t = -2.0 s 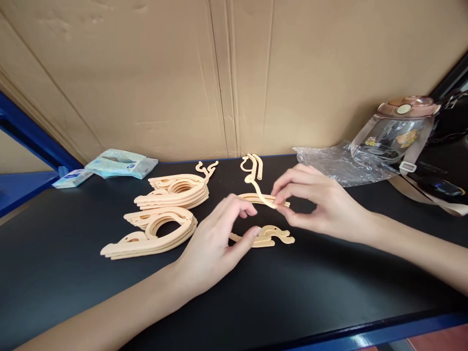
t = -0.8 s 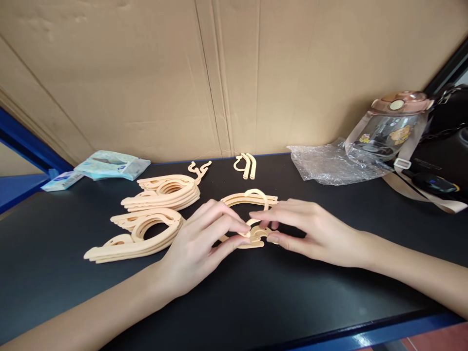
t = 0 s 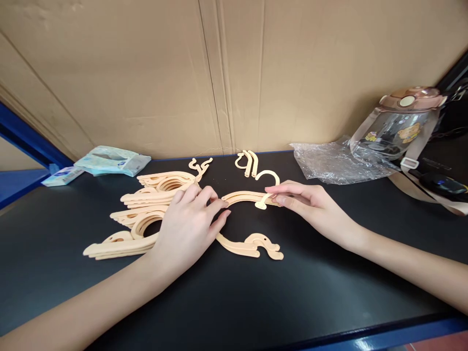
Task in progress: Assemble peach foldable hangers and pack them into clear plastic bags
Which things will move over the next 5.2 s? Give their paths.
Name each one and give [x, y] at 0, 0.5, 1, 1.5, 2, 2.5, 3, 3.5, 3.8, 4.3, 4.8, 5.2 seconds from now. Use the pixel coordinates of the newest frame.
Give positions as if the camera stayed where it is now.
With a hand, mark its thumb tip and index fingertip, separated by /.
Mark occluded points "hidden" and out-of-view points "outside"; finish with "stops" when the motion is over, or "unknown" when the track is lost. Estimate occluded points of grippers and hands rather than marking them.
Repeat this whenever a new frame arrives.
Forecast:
peach hanger hook: [271, 182] [277, 176] [275, 182] [265, 197] [265, 198] [270, 191] [268, 197] [271, 196] [248, 210] [270, 197] [273, 199] [273, 200]
peach curved hanger arm: [247, 198] [255, 211] [241, 242] [243, 272] [247, 228] [253, 228] [260, 231] [262, 232] [259, 225] [260, 232] stops
left hand: [226, 209]/[224, 206] [224, 208]/[224, 209] [222, 190]/[222, 188] [246, 220]/[248, 215] [246, 237]/[232, 249] [253, 239]/[250, 251] [254, 242]/[255, 253] [251, 246]/[264, 229] [250, 237]/[258, 227] [250, 241]/[259, 236] [252, 247]/[258, 245] [252, 243]/[259, 234]
right hand: [277, 196]/[265, 192] [282, 190]/[270, 186] [280, 191]/[269, 191] [268, 209]/[266, 206] [268, 211]/[267, 208] [274, 201]/[271, 196] [273, 205]/[260, 195] [274, 209]/[266, 198] [264, 235]/[252, 209] [273, 209]/[260, 191] [272, 214]/[261, 202] [276, 211]/[265, 201]

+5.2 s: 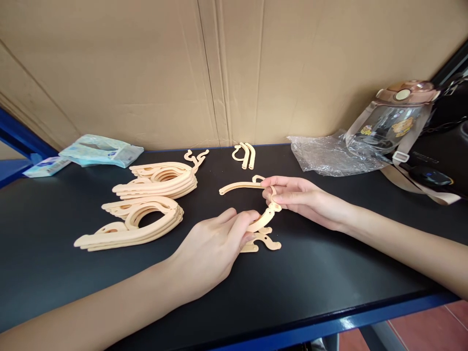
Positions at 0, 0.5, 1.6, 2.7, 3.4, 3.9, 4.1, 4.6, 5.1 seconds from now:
peach hanger hook: [270, 188] [272, 192] [273, 186] [228, 176] [248, 191] [241, 185] [244, 186] [249, 187] [226, 169]
peach curved hanger arm: [260, 221] [261, 223] [260, 226] [202, 244] [207, 257] [209, 252] [217, 243] [229, 235] [219, 223]
peach curved hanger arm: [245, 184] [245, 184] [245, 184] [263, 190] [267, 223] [263, 226] [261, 225] [262, 228] [268, 211]
left hand: [249, 230]/[256, 222] [251, 231]/[256, 223] [243, 237]/[264, 215] [241, 201]/[242, 207] [248, 209]/[261, 214] [250, 213]/[254, 225] [248, 211]/[254, 210] [246, 216]/[254, 207] [237, 198]/[239, 189]
right hand: [273, 199]/[262, 190] [274, 202]/[270, 196] [270, 207]/[274, 203] [274, 191]/[270, 198] [268, 225]/[279, 228] [265, 227]/[282, 233] [263, 227]/[282, 235] [265, 230]/[289, 242] [282, 228]/[274, 226]

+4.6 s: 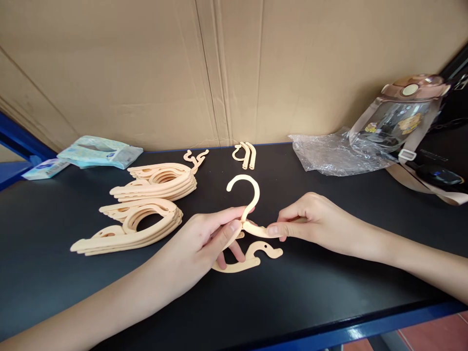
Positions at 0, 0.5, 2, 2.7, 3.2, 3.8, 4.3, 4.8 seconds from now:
peach hanger hook: [250, 189] [226, 171] [272, 195] [269, 196] [272, 204] [267, 213] [267, 213] [270, 218]
peach curved hanger arm: [229, 239] [219, 227] [271, 207] [266, 209] [269, 218] [270, 232] [268, 230] [266, 232]
peach curved hanger arm: [263, 232] [270, 214] [268, 188] [264, 194] [261, 198] [257, 209] [255, 209] [255, 213]
peach hanger clip extension: [238, 234] [238, 234] [238, 234] [241, 230] [236, 221] [238, 233] [240, 233] [240, 242]
left hand: [247, 220]/[255, 210] [237, 202]/[239, 191] [242, 221]/[244, 211] [244, 235]/[246, 225] [244, 227]/[241, 222] [256, 246]/[231, 246] [250, 237]/[235, 240] [249, 241]/[233, 245]
right hand: [267, 234]/[292, 246] [285, 233]/[276, 231] [289, 189]/[276, 173] [276, 197]/[268, 187] [270, 222]/[266, 222] [269, 240]/[268, 238] [266, 236]/[266, 237] [268, 238]/[263, 237]

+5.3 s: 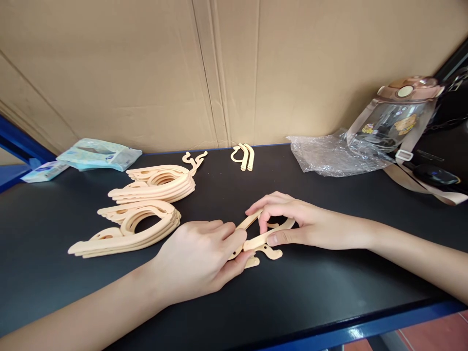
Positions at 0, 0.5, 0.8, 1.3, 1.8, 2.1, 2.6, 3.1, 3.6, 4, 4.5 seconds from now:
peach hanger hook: [271, 223] [266, 199] [267, 193] [269, 189] [268, 191] [267, 193] [271, 197] [273, 198] [265, 195] [252, 193] [239, 192]
peach curved hanger arm: [264, 238] [270, 228] [264, 231] [263, 231] [264, 227] [264, 226] [266, 228] [261, 215] [250, 196] [239, 184] [230, 181]
peach curved hanger arm: [252, 217] [258, 188] [265, 181] [270, 178] [269, 179] [270, 180] [273, 183] [290, 220] [278, 221] [258, 223] [246, 223]
peach hanger clip extension: [235, 253] [240, 206] [249, 211] [250, 214] [246, 219] [242, 220] [246, 216] [257, 192] [258, 184] [249, 177] [245, 175]
peach hanger clip extension: [254, 258] [254, 258] [254, 258] [254, 258] [254, 258] [254, 258] [254, 258] [254, 258] [254, 258] [254, 258] [270, 277]
left hand: [250, 247]/[232, 253] [220, 229]/[242, 227] [221, 226]/[240, 233] [247, 235]/[242, 223] [242, 229]/[248, 223] [237, 223]/[248, 223] [241, 225]/[242, 222] [251, 238]/[259, 213] [251, 245]/[260, 222] [245, 230]/[247, 208] [241, 227]/[226, 204]
right hand: [268, 244]/[267, 242] [269, 205]/[254, 199] [269, 201]/[259, 188] [271, 200]/[262, 184] [278, 191]/[263, 187] [275, 197]/[263, 190] [278, 197]/[270, 195] [276, 194]/[284, 199] [271, 197]/[280, 208] [264, 227]/[262, 221] [273, 248]/[273, 247]

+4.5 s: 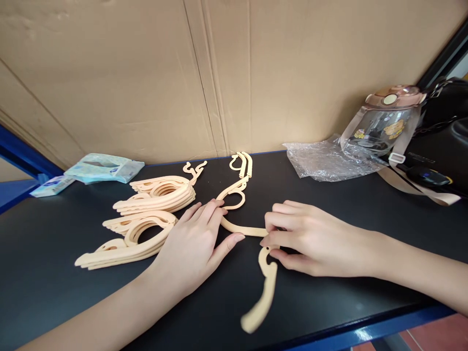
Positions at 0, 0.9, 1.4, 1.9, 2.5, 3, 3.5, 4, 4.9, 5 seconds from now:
peach hanger hook: [238, 200] [230, 204] [230, 204] [225, 204] [216, 205] [216, 207] [218, 206] stops
peach curved hanger arm: [229, 190] [218, 195] [218, 195] [212, 197] [207, 196] [206, 198] [206, 199] [205, 198] [200, 193] [201, 193]
peach curved hanger arm: [245, 230] [252, 228] [252, 228] [246, 243] [234, 235] [234, 236] [239, 236] stops
peach hanger clip extension: [242, 184] [233, 190] [233, 190] [229, 191] [226, 191] [225, 191] [226, 191] [223, 188] [211, 183] [212, 183]
peach hanger clip extension: [268, 283] [288, 262] [288, 262] [282, 274] [279, 251] [275, 236] [257, 231] [262, 226] [264, 229] [265, 229]
left hand: [241, 234]/[226, 212] [250, 257]/[259, 234] [248, 252]/[256, 234] [246, 246]/[252, 237] [237, 240]/[241, 242] [244, 241]/[245, 231] [244, 240]/[254, 233] [240, 237]/[252, 220] stops

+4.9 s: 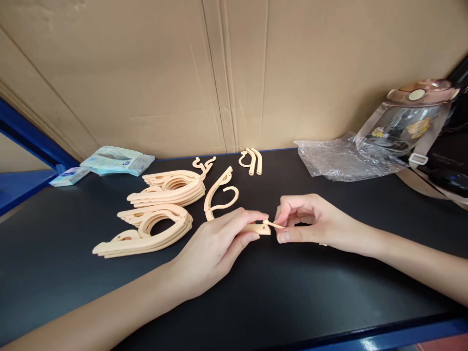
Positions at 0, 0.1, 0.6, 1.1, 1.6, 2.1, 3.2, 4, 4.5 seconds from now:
peach hanger hook: [231, 198] [232, 198] [233, 198] [236, 200] [236, 202] [237, 204] [245, 191] [284, 215] [280, 218]
peach curved hanger arm: [214, 188] [215, 188] [216, 188] [220, 189] [220, 190] [220, 191] [228, 186] [270, 233] [265, 237]
peach curved hanger arm: [254, 229] [255, 229] [257, 228] [262, 236] [256, 237] [257, 239] [274, 220] [302, 221] [296, 231]
peach hanger clip extension: [226, 177] [227, 178] [228, 177] [233, 179] [234, 181] [235, 183] [234, 183] [261, 210] [259, 211]
peach hanger clip extension: [279, 227] [280, 227] [290, 232] [291, 234] [293, 235] [293, 240] [285, 199] [286, 202] [274, 203]
left hand: [253, 233]/[266, 220] [253, 233]/[266, 219] [251, 233]/[267, 222] [256, 236]/[269, 234] [257, 240]/[264, 229] [259, 241]/[267, 229] [244, 224]/[246, 205] [231, 224]/[255, 211] [246, 225]/[254, 204]
right hand: [277, 241]/[282, 233] [277, 241]/[282, 232] [277, 241]/[281, 233] [282, 257]/[283, 249] [280, 261]/[290, 249] [281, 267]/[289, 252] [303, 197]/[295, 210] [295, 198]/[279, 200] [281, 215]/[277, 203]

